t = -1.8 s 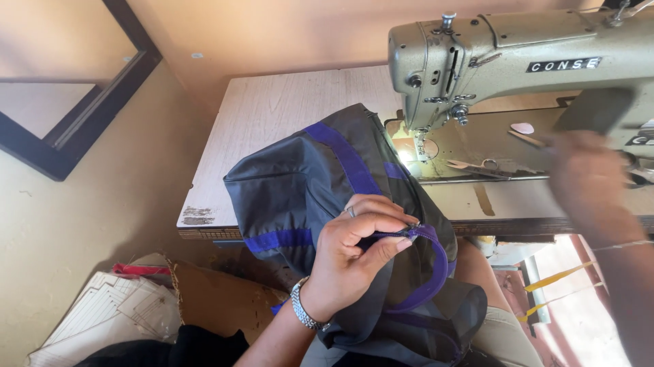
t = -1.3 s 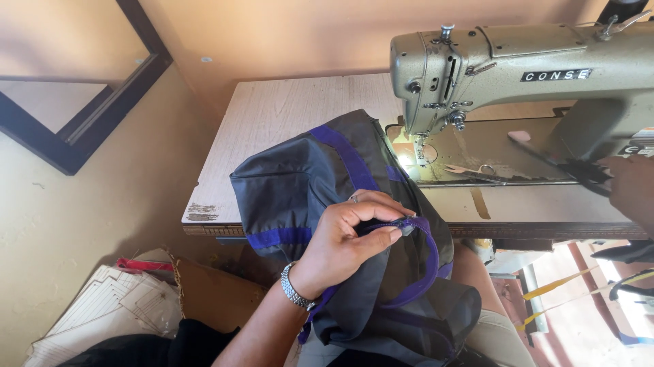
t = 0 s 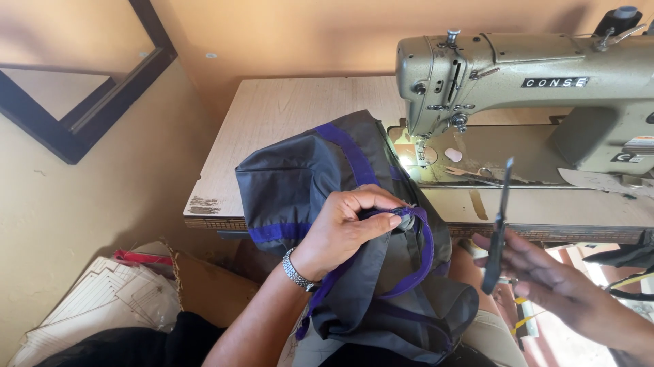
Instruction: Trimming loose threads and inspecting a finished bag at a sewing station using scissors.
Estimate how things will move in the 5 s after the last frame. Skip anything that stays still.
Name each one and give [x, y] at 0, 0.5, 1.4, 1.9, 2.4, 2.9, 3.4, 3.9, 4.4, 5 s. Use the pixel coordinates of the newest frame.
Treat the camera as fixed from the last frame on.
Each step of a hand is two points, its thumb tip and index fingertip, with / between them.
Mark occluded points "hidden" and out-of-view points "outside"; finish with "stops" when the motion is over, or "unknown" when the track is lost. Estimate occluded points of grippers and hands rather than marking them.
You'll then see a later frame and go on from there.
large black-handled scissors: [500, 224] [453, 222] [444, 217] [441, 222] [445, 225] [452, 286] [536, 209] [546, 171] stops
left hand: [399, 220]/[406, 211] [396, 219]/[402, 209] [403, 227]/[411, 216] [400, 225]/[406, 220] [400, 227]/[412, 218] [376, 196]/[382, 191] [392, 212]/[401, 206] [406, 224]/[408, 218] stops
right hand: [517, 282]/[500, 228] [451, 263]/[467, 211] [445, 244]/[463, 205] [440, 252]/[456, 199] [489, 228]/[468, 212] [448, 313]/[455, 259] [533, 253]/[558, 203] [523, 196]/[531, 185] [415, 215]/[420, 212] [434, 206]/[429, 204]

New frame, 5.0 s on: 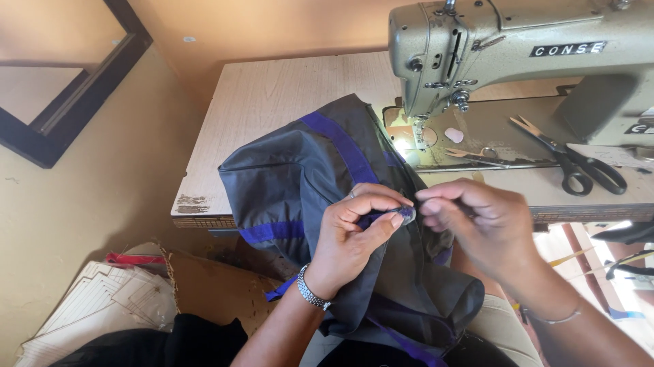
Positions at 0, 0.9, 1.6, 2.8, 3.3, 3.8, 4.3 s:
gray bag with purple straps: [333, 196] [329, 198] [318, 210] [305, 223] stops
small metal thread snips: [476, 157] [491, 155] [417, 263] [425, 329] [384, 316] [372, 334] [366, 337]
left hand: [401, 217]/[405, 213] [387, 238]/[388, 231] [358, 271]/[369, 284] [352, 300]/[363, 302] [353, 298]/[364, 302] [358, 298]/[369, 303] [360, 295]/[368, 303]
right hand: [434, 200]/[427, 197] [488, 165]/[485, 156] [395, 243]/[399, 249] [408, 348]/[428, 265] [406, 291]/[409, 250] [404, 289]/[408, 261] [407, 283]/[412, 260]

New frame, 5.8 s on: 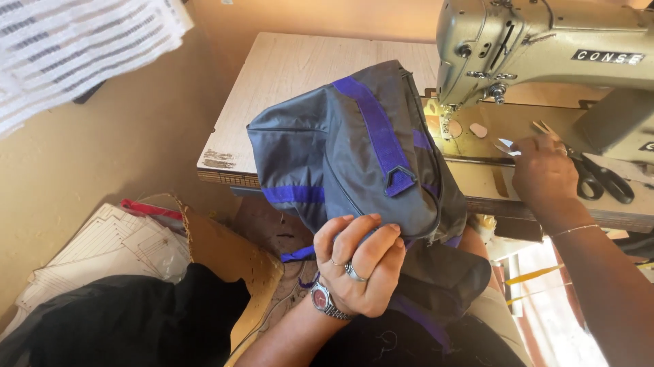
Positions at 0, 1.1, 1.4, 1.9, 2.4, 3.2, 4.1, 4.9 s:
gray bag with purple straps: [360, 171] [361, 173] [366, 174] [362, 179] [361, 181] [357, 181] [358, 180] [373, 175]
small metal thread snips: [513, 150] [530, 158] stops
pale pink tailor's chalk: [478, 129] [476, 142] [499, 208] [444, 220] [443, 225] [431, 221] [510, 181] hidden
left hand: [387, 242]/[396, 250] [406, 233]/[415, 233] [407, 234]/[416, 241] [415, 246]/[421, 248] [424, 257]/[429, 256] [417, 256]/[424, 255] [389, 254]/[403, 251] [407, 220]/[397, 210]
right hand: [525, 164]/[517, 150] [473, 142]/[477, 141] [475, 219]/[471, 212] [431, 219]/[428, 212] [432, 224]/[433, 220] [425, 221]/[425, 216] [513, 181]/[509, 163] [487, 146]/[487, 134]

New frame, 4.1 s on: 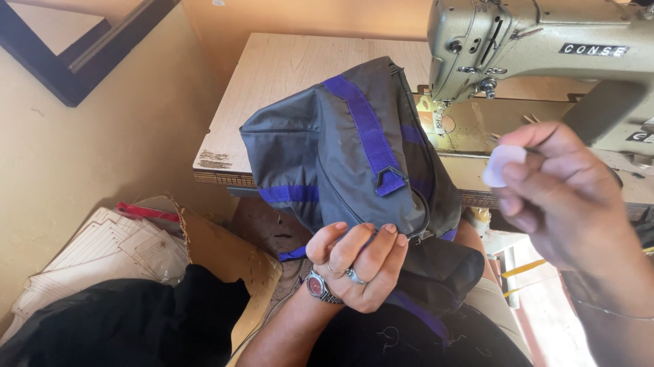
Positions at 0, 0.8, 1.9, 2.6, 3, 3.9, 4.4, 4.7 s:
gray bag with purple straps: [356, 171] [370, 165] [357, 168] [361, 165] [368, 162] [363, 163] stops
small metal thread snips: [497, 138] [497, 138] [497, 138] [497, 138] [513, 135] [462, 175] stops
pale pink tailor's chalk: [504, 165] hidden [500, 123] stops
left hand: [388, 242]/[402, 239] [405, 209]/[395, 199] [400, 212]/[405, 211] [440, 215]/[441, 209] [435, 200]/[436, 198] [431, 193]/[435, 191] [429, 194]/[432, 192] [427, 195]/[430, 195]
right hand: [506, 169]/[502, 151] [480, 137]/[480, 126] [443, 180]/[438, 174] [419, 182]/[420, 172] [527, 172]/[510, 141] [457, 207]/[441, 213] stops

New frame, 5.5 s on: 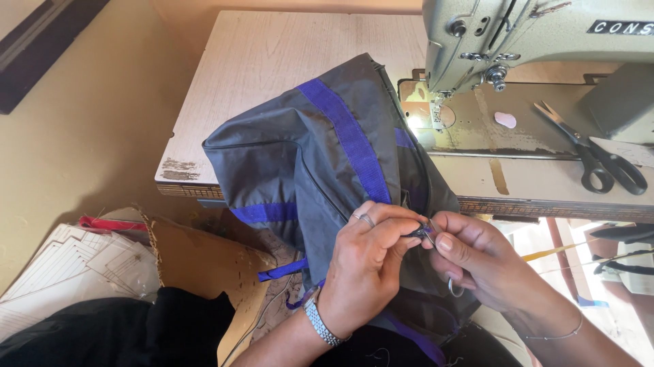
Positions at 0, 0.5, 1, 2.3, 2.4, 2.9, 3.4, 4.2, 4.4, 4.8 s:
small metal thread snips: [437, 243] [439, 245] [467, 248] [441, 236] [439, 235] [438, 236] [483, 228] [502, 200] [475, 218] [452, 236]
left hand: [410, 231]/[422, 230] [404, 235]/[417, 229] [417, 230]/[417, 225] [420, 235]/[428, 236] [419, 234]/[428, 236] [417, 237]/[427, 243] [421, 222]/[422, 216] [422, 220]/[428, 219] stops
right hand: [440, 236]/[429, 250] [439, 241]/[435, 256] [484, 250]/[448, 231] [443, 248]/[460, 229] [442, 246]/[460, 228] [440, 247]/[456, 229] [446, 224]/[444, 203] [466, 200]/[463, 191] [479, 230]/[467, 199] [454, 253]/[446, 222]

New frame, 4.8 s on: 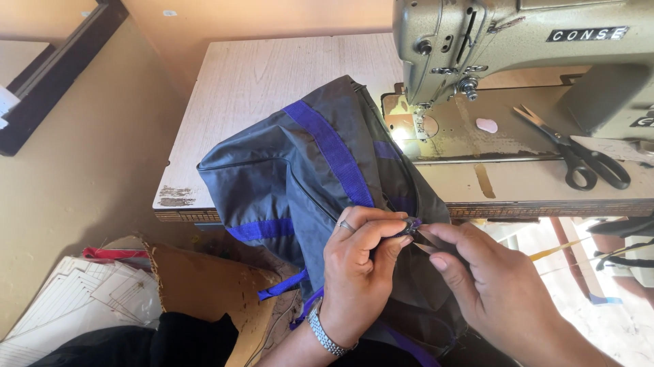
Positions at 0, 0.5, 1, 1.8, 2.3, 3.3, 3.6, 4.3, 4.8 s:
small metal thread snips: [433, 243] [431, 241] [419, 239] [419, 240] [415, 240] [436, 266] [442, 245] [457, 243] [441, 230]
left hand: [405, 232]/[406, 226] [407, 232]/[410, 230] [399, 235]/[401, 235] [399, 236]/[405, 230] [396, 242]/[404, 237] [404, 238]/[411, 236] [402, 234]/[412, 233] [413, 236]/[415, 232] [416, 233]/[415, 228]
right hand: [439, 259]/[430, 228] [436, 256]/[431, 230] [424, 245]/[424, 258] [428, 247]/[410, 256] [421, 247]/[421, 258] [423, 235]/[425, 228] [426, 236]/[432, 230] [456, 253]/[455, 229] [443, 231]/[444, 216]

